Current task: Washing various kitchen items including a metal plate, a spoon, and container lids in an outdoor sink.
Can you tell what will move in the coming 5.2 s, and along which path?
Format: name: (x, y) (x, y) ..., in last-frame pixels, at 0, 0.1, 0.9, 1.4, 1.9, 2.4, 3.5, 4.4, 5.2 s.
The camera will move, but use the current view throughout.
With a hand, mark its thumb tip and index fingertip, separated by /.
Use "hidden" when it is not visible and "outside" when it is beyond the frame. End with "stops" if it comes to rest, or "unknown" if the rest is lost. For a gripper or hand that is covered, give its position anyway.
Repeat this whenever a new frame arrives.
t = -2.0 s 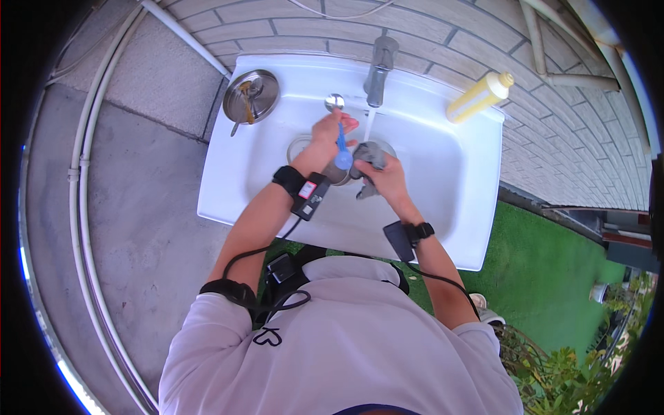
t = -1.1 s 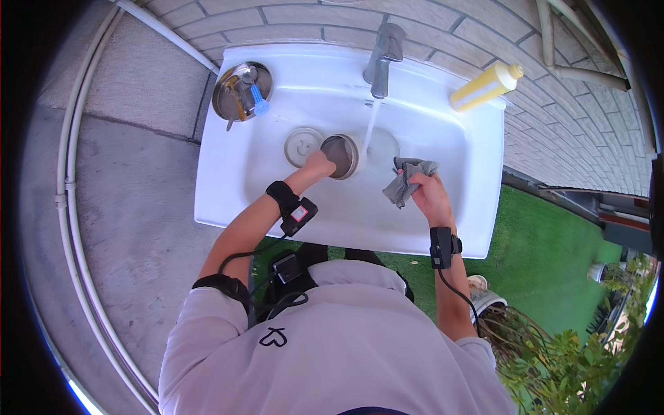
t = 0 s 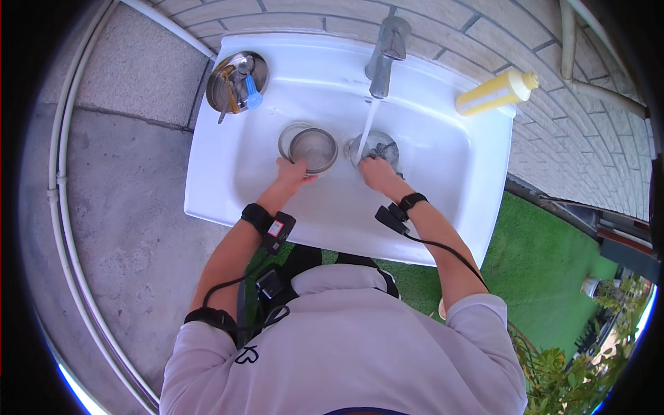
gray dishcloth: (384, 155) (379, 161) (346, 168) (357, 160) (352, 173) (347, 180) (368, 159) (395, 137) (375, 137)
steel bowl with white outside: (312, 150) (322, 152) (335, 147) (346, 143) stops
clear plastic bowl: (373, 150) (373, 150) (353, 149) (362, 164) (359, 177) (362, 148) (365, 136) (362, 143) (351, 147)
left hand: (306, 162)/(295, 159) (315, 161)/(297, 156) (355, 137)/(344, 125) (348, 138)/(348, 136) (344, 139)/(350, 146) (343, 132)/(339, 128) (352, 148)/(359, 149) (349, 134)/(349, 126) (326, 153)/(344, 126)
right hand: (366, 177)/(365, 168) (365, 178)/(366, 174) (342, 173)/(341, 148) (353, 154)/(357, 135) (360, 179)/(342, 167) (352, 177)/(349, 162) (376, 143)/(367, 139) (385, 144)/(393, 137) (362, 139)/(381, 137)

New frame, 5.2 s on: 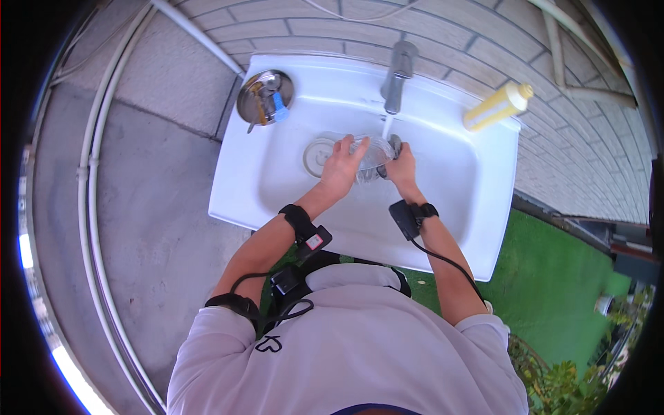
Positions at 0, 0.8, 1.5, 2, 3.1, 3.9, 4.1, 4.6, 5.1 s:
gray dishcloth: (392, 151) (372, 158) (367, 196) (375, 185) (384, 167) (385, 143) (407, 170) (389, 172) (393, 186)
steel bowl with white outside: (365, 156) (365, 156) (370, 175) (368, 174) (373, 175) (377, 157) (391, 173) (370, 167) (344, 103)
clear plastic bowl: (370, 157) (228, 160) stops
left hand: (348, 163)/(364, 138) (231, 181)/(237, 188) (372, 162)/(365, 161) (369, 163)/(363, 150) (366, 169)/(360, 153) (367, 166)/(378, 161) (371, 177)/(380, 179) (374, 168)/(383, 174) (339, 125)/(348, 124)
right hand: (380, 153)/(398, 151) (375, 168)/(384, 152) (365, 191)/(366, 178) (364, 205)/(371, 177) (394, 189)/(384, 184) (378, 152)/(375, 138) (395, 133)/(390, 134) (395, 158)/(391, 149) (401, 180)/(399, 170)

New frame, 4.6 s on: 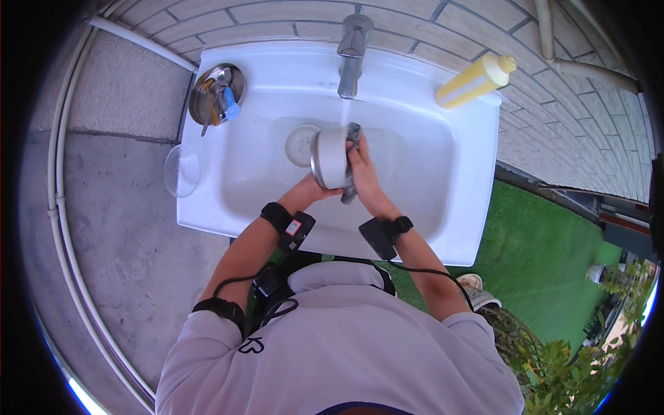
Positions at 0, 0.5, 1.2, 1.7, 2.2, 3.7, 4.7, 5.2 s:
gray dishcloth: (352, 161) (358, 174) (373, 182) (363, 159) (344, 161) (306, 161) (325, 158) (364, 158)
steel bowl with white outside: (330, 158) (297, 91) (289, 69) stops
round white lid: (303, 145) (303, 145) (327, 148) (340, 162) (339, 168) (300, 157) (326, 138) (346, 131)
left hand: (337, 156)/(348, 161) (296, 114)/(306, 112) (307, 153)/(300, 146) (333, 161)/(330, 159) (330, 173)/(331, 161) (294, 156)/(294, 145) (312, 126)/(324, 128) (331, 121)/(339, 120)
right hand: (357, 146)/(353, 135) (366, 167)/(364, 156) (380, 177)/(377, 165) (366, 155)/(372, 148) (351, 168)/(344, 153) (345, 152)/(343, 144) (330, 160)/(324, 147) (376, 123)/(366, 128)

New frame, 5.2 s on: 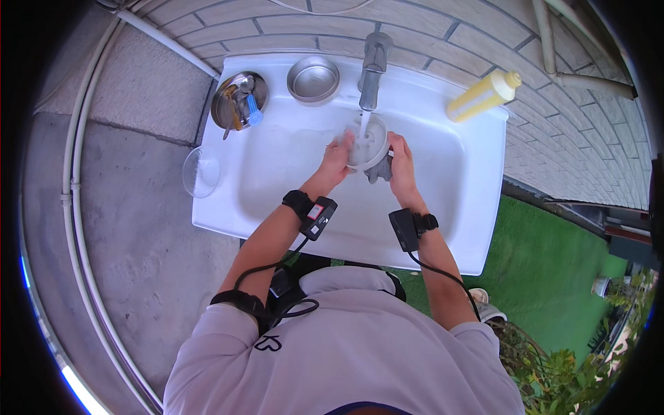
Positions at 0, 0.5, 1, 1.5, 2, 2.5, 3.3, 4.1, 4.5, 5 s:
gray dishcloth: (381, 168) (363, 152) (349, 159) (361, 197) (290, 144) (324, 177) hidden hidden (371, 146) (380, 169)
round white lid: (364, 142) (349, 132) (344, 157) (300, 127) (243, 203) (259, 191) hidden (365, 141) (371, 147) (371, 154)
left hand: (350, 132)/(357, 132) (364, 150)/(360, 141) (355, 168)/(360, 146) (301, 147)/(297, 122) (244, 220)/(242, 198) (256, 208)/(256, 183) (329, 151)/(335, 143) (357, 160)/(360, 138) (346, 132)/(362, 133) (365, 168)/(371, 145)
right hand: (393, 134)/(383, 140) (374, 130)/(362, 132) (340, 149)/(342, 136) (360, 164)/(372, 163) (293, 145)/(296, 132) (335, 177)/(330, 161) (383, 167)/(386, 162) (392, 118)/(386, 123) (361, 149)/(362, 134) (389, 143)/(382, 147)

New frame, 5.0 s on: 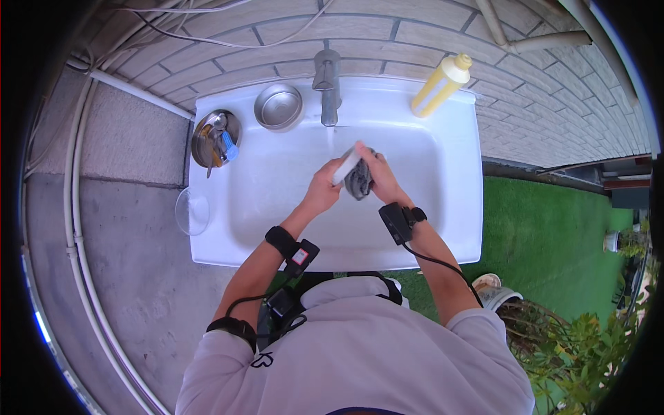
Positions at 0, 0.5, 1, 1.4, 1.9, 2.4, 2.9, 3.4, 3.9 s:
gray dishcloth: (359, 177) (351, 163) (385, 92) stops
round white lid: (347, 165) (322, 162) (339, 164) (334, 150) (332, 158) (303, 166) (306, 197) (301, 201) (296, 199)
left hand: (344, 180)/(345, 157) (313, 166)/(307, 156) (330, 171)/(326, 162) (320, 158)/(320, 152) (323, 164)/(320, 161) (295, 178)/(291, 170) (289, 196)/(282, 194) stops
right hand: (361, 151)/(356, 156) (344, 163)/(346, 147) (378, 108)/(388, 86) (339, 162)/(342, 160) (358, 143)/(364, 139) (329, 120)/(326, 76) (370, 190)/(368, 168) (335, 221)/(324, 190) (383, 189)/(382, 175)

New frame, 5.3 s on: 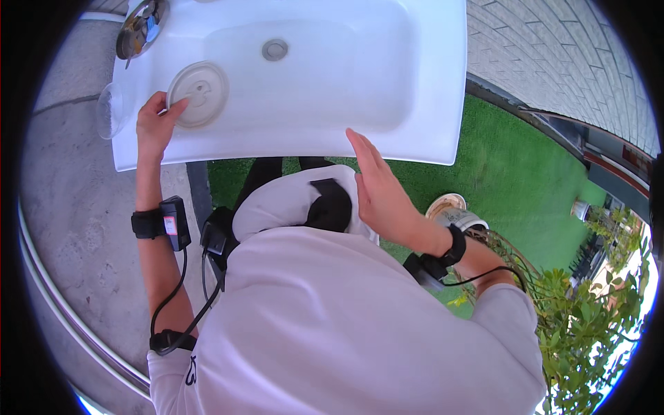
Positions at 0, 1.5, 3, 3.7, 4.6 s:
clear plastic bowl: (110, 111) (110, 111) (110, 111) (127, 101) (244, 10)
round white lid: (198, 94) (153, 29) (228, 42) (203, 47) outside
left hand: (184, 101)/(178, 105) (125, 37)/(137, 29) (215, 52)/(200, 61) (131, 116)/(128, 117) (217, 30)/(219, 19)
right hand: (362, 187)/(352, 133) (341, 155)/(318, 130) (292, 57)/(308, 37) (220, 45)/(224, 45) outside

